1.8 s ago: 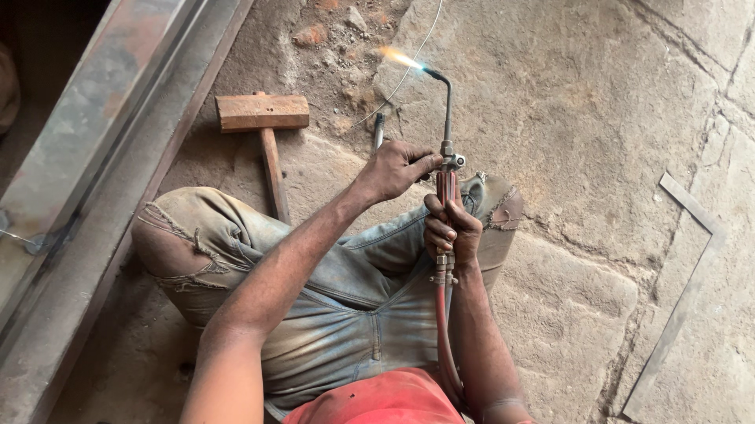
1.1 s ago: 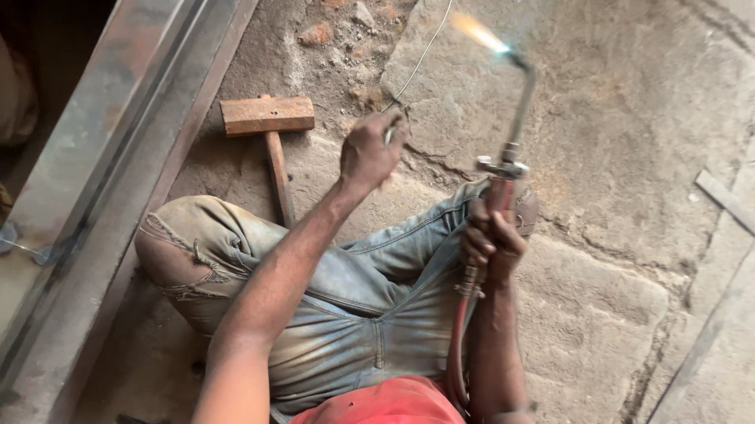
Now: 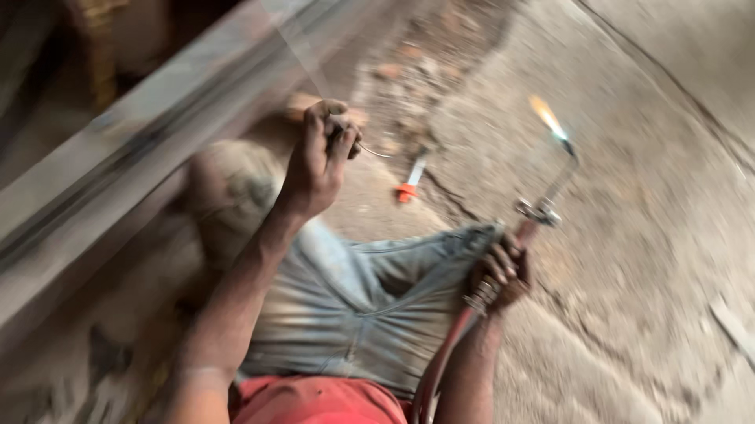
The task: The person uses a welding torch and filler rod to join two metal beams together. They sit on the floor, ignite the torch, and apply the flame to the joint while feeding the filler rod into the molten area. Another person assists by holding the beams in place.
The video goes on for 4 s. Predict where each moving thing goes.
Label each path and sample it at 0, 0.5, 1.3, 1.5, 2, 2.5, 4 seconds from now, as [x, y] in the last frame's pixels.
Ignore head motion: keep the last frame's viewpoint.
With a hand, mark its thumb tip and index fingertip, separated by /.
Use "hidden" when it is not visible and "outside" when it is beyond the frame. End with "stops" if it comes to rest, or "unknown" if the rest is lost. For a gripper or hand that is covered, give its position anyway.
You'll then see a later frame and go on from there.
gas welding torch with red handle: [534, 219] [455, 215] [167, 300] [167, 306] [193, 265] [214, 255] [282, 269]
thin bent filler rod: [301, 61] outside outside outside outside outside outside
left hand: [350, 133]/[345, 120] outside outside outside outside outside outside
right hand: [533, 250]/[525, 233] [438, 252]/[456, 206] [187, 338]/[162, 271] [184, 352]/[166, 282] [199, 313]/[205, 244] [212, 302]/[229, 235] [295, 322]/[296, 252]

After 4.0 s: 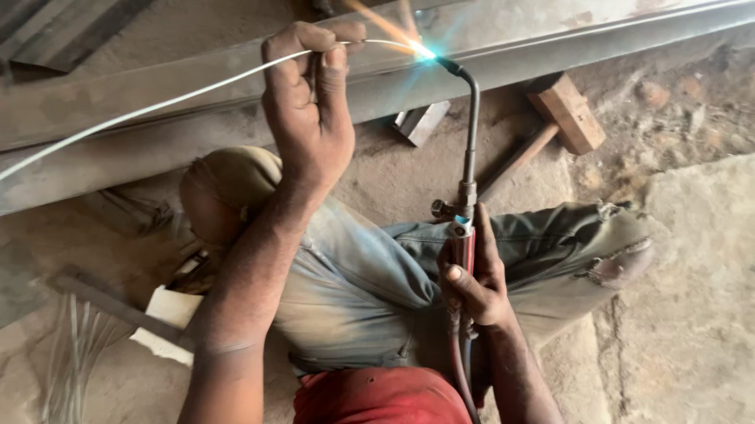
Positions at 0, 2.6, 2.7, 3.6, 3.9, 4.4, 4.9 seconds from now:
gas welding torch with red handle: [464, 219] [518, 207] [483, 210] [446, 189] stops
thin bent filler rod: [206, 90] hidden hidden [261, 21] [268, 14] [245, 9] [233, 11]
left hand: [328, 57]/[325, 45] outside outside [335, 6]/[327, 5] [341, 4]/outside [335, 12]/outside [327, 11]/outside
right hand: [452, 276]/[482, 211] [536, 224]/[495, 248] [480, 259]/[500, 213] [435, 233]/[463, 181] stops

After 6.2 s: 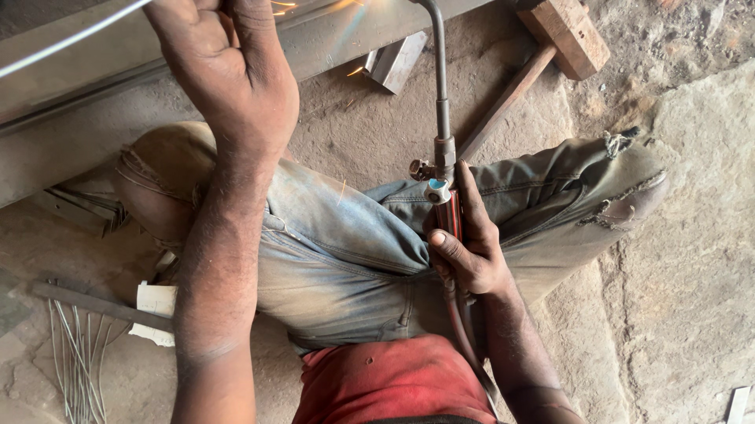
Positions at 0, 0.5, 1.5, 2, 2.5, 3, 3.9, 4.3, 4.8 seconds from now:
gas welding torch with red handle: [444, 185] [442, 186] [444, 190] [443, 193] [446, 193] [466, 195] [462, 198] [461, 199] [460, 188]
thin bent filler rod: [88, 32] [100, 33] [132, 32] [148, 35] [151, 42] [257, 288] [274, 203] [278, 201] [59, 150]
left hand: outside outside outside outside outside [461, 190]/[413, 184] [474, 233]/[432, 202] [472, 234]/[432, 200] [323, 117]/[250, 99]
right hand: [436, 238]/[464, 166] [434, 238]/[462, 167] [434, 240]/[464, 170] [434, 241]/[462, 172] [439, 246]/[466, 173] [458, 250]/[474, 164] [457, 245]/[470, 163] [455, 246]/[468, 163] [446, 244]/[482, 174]

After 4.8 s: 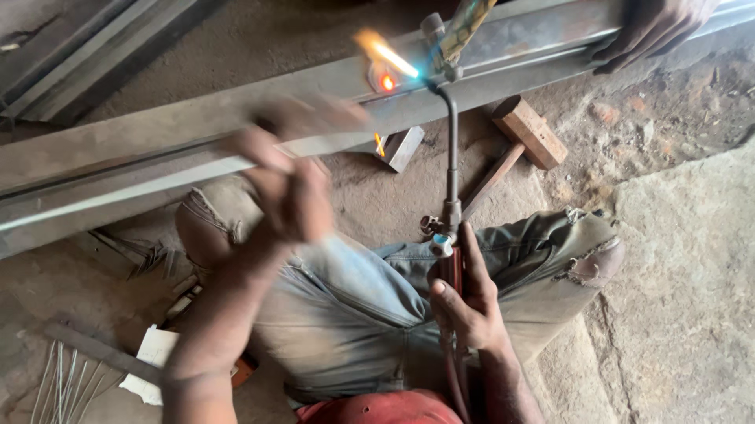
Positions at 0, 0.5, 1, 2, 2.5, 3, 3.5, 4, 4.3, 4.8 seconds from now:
gas welding torch with red handle: [448, 238] [439, 223] [438, 229] stops
thin bent filler rod: [171, 180] [201, 46] [219, 54] [233, 68] [235, 76] [236, 79] stops
left hand: [336, 167]/[289, 154] [300, 35]/[275, 27] [317, 44]/[296, 34] [319, 51]/[300, 51] [321, 53]/[301, 52] [322, 55]/[307, 62] [321, 55]/[303, 60] stops
right hand: [438, 287]/[467, 226] [433, 267]/[459, 209] [432, 275]/[454, 218] stops

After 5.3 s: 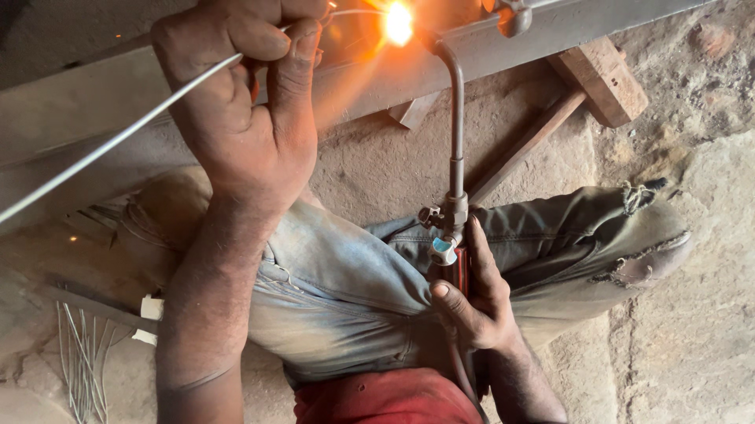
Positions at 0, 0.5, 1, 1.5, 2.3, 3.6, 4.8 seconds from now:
left hand: [315, 26]/[282, 50] [316, 28]/[288, 65] [315, 30]/[285, 69] [311, 27]/[274, 51] [312, 30]/[275, 41] [325, 29]/[289, 44] [317, 20]/[278, 36]

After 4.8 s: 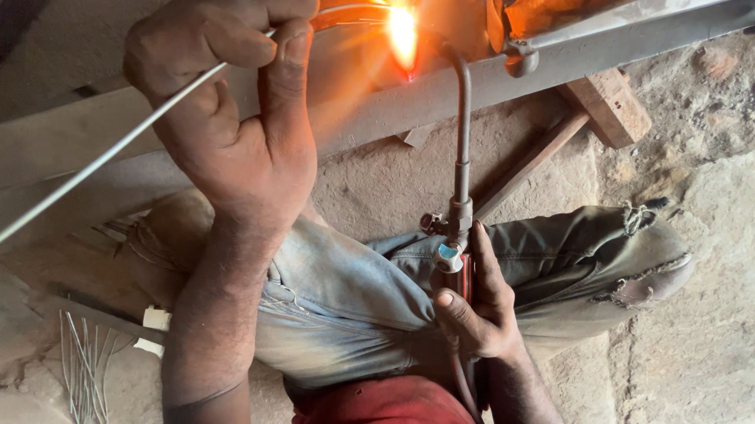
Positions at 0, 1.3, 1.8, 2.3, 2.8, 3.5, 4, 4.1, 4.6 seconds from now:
thin bent filler rod: [168, 105] [182, 114] [188, 123] [192, 116] [193, 113] [195, 107] stops
left hand: [311, 29]/[270, 45] [320, 32]/[292, 66] [324, 48]/[294, 60] [329, 51]/[301, 63] [327, 49]/[295, 61] [337, 39]/[304, 50] [338, 43]/[303, 53] [336, 37]/[305, 51] [341, 32]/[307, 43]

